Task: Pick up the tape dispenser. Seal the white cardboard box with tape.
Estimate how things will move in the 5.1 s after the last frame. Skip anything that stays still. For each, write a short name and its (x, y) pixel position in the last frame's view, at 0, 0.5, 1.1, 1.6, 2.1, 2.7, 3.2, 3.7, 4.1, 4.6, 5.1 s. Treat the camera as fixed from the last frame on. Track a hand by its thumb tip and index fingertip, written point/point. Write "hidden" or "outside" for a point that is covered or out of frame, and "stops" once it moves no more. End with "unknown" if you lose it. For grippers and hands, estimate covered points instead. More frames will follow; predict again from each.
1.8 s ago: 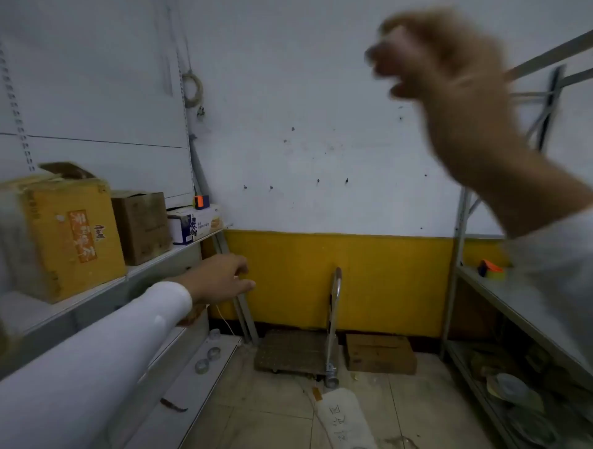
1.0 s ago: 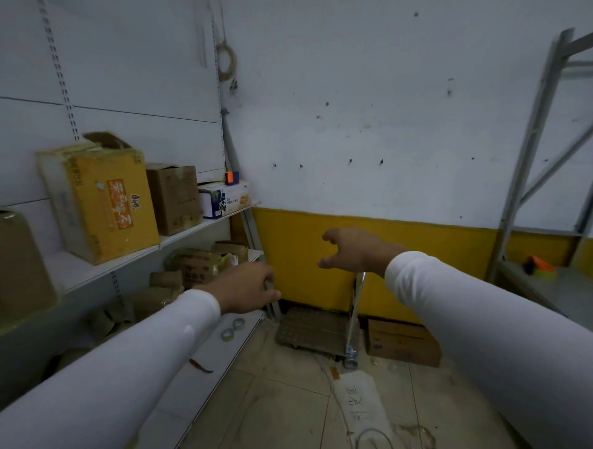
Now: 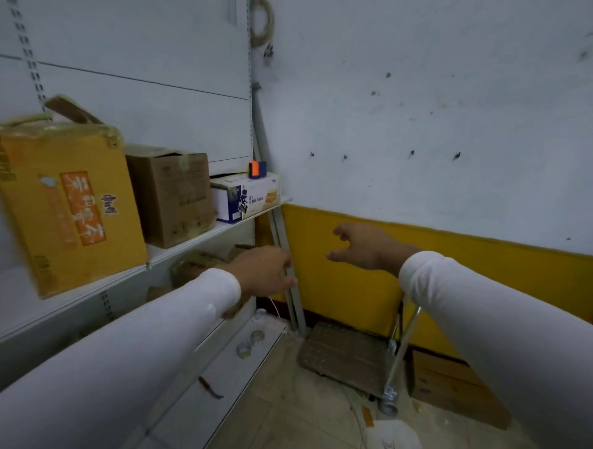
blue and orange tape dispenser: (258, 169) (258, 169) (258, 169) (258, 169) (256, 170) (253, 173) (261, 169) (268, 166) (266, 170) (285, 201) (289, 222)
left hand: (300, 276)/(292, 266) (314, 224)/(307, 220) (317, 192)/(312, 190) (286, 168)/(280, 167) (248, 167)/(242, 166) (245, 176)/(236, 175) (246, 174)/(238, 174) (258, 162)/(253, 160) (262, 163)/(264, 163) (270, 198)/(271, 199) (281, 216)/(286, 219)
right hand: (325, 253)/(334, 228) (340, 209)/(346, 194) (334, 184)/(336, 174) (297, 163)/(298, 155) (266, 167)/(259, 157) (265, 176)/(261, 170) (269, 171)/(267, 168) (275, 168)/(272, 164) (277, 170)/(270, 168) (296, 195)/(289, 201) (296, 216)/(292, 218)

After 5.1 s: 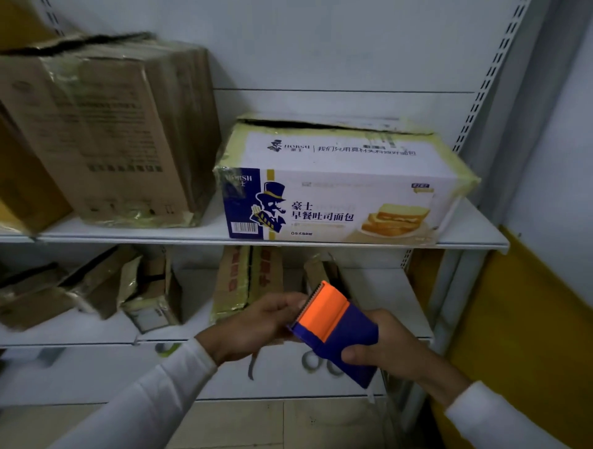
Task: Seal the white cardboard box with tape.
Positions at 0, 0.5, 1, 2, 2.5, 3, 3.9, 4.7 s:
blue and orange tape dispenser: (337, 331) (275, 335) (288, 321) (299, 322) (284, 320) (303, 317) (315, 85) (347, 83)
left hand: (306, 303)/(319, 320) (259, 306)/(267, 318) (244, 289)/(247, 305) (244, 307)/(255, 308) (240, 275)/(240, 301) (250, 281)/(250, 292) (247, 72)/(252, 84) (227, 97)/(232, 113)
right hand: (333, 347)/(333, 334) (275, 356)/(278, 329) (291, 341)/(295, 322) (303, 331)/(314, 330) (287, 333)/(297, 329) (304, 322)/(317, 330) (314, 87)/(329, 112) (341, 86)/(358, 106)

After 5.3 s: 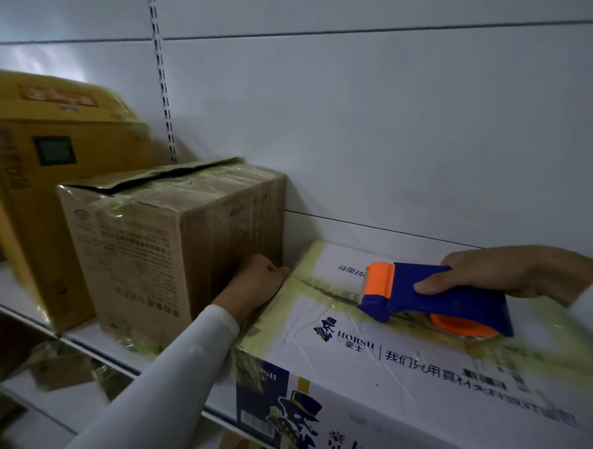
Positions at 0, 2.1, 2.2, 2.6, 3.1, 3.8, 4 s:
blue and orange tape dispenser: (434, 299) outside outside outside outside outside outside
right hand: (420, 293)/(437, 312) outside outside outside outside outside outside

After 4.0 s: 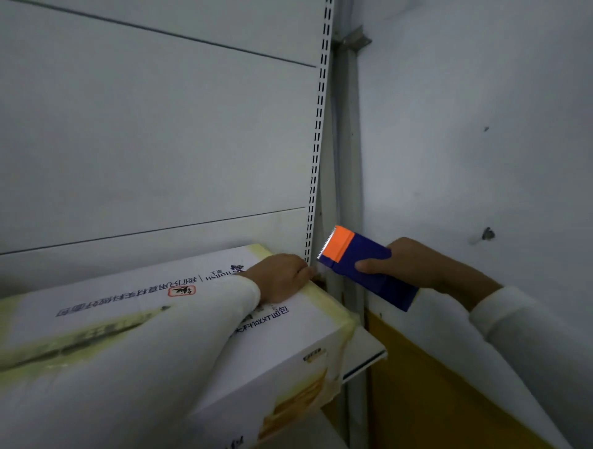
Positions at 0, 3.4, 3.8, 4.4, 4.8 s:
blue and orange tape dispenser: (367, 266) hidden hidden (428, 369) (404, 354)
left hand: (314, 267)/(302, 285) (272, 244)/(269, 243) (305, 259)/(300, 272) (305, 264)/(285, 277) (335, 283)/(319, 303)

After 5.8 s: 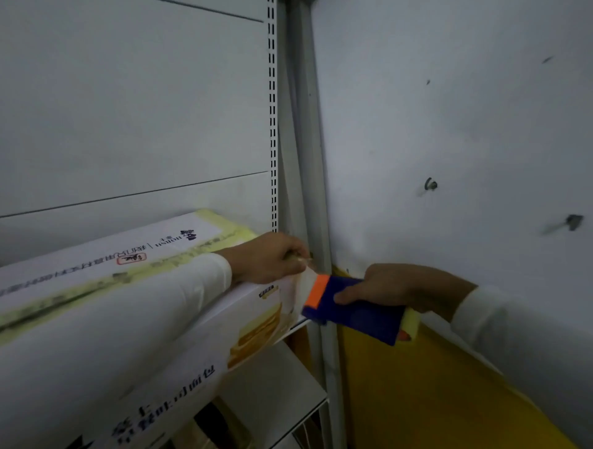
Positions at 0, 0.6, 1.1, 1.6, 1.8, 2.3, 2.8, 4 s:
blue and orange tape dispenser: (357, 306) (364, 296) (350, 276) (250, 278) (172, 311) (280, 299) (274, 316) (218, 386)
white cardboard bread box: (153, 329) (153, 329) (153, 329) (152, 362) (120, 381) (244, 306) (250, 303) (246, 337)
left hand: (306, 262)/(310, 257) (307, 262)/(299, 260) (302, 252)/(285, 254) (113, 414)/(91, 321) outside/(16, 364) (196, 353)/(185, 287) (222, 339)/(212, 291) (147, 313)/(151, 338)
right hand: (335, 302)/(360, 307) (353, 286)/(375, 305) (343, 268)/(357, 282) (243, 275)/(271, 292) (161, 308)/(206, 327) (275, 288)/(284, 310) (274, 311)/(274, 319) (220, 381)/(220, 389)

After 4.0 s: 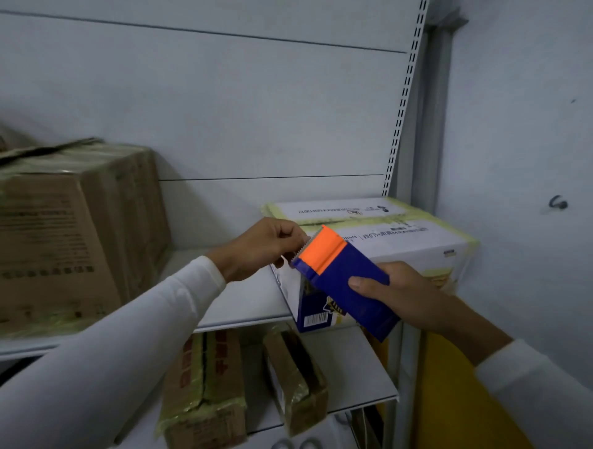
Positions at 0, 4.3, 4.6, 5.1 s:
blue and orange tape dispenser: (345, 280) (335, 311) (329, 309) (346, 336)
left hand: (305, 237)/(305, 251) (286, 235)/(299, 222) (303, 251)/(314, 245) (313, 257)/(316, 247)
right hand: (348, 276)/(344, 284) (324, 295)/(328, 322) (326, 294)/(321, 322) (333, 316)/(334, 346)

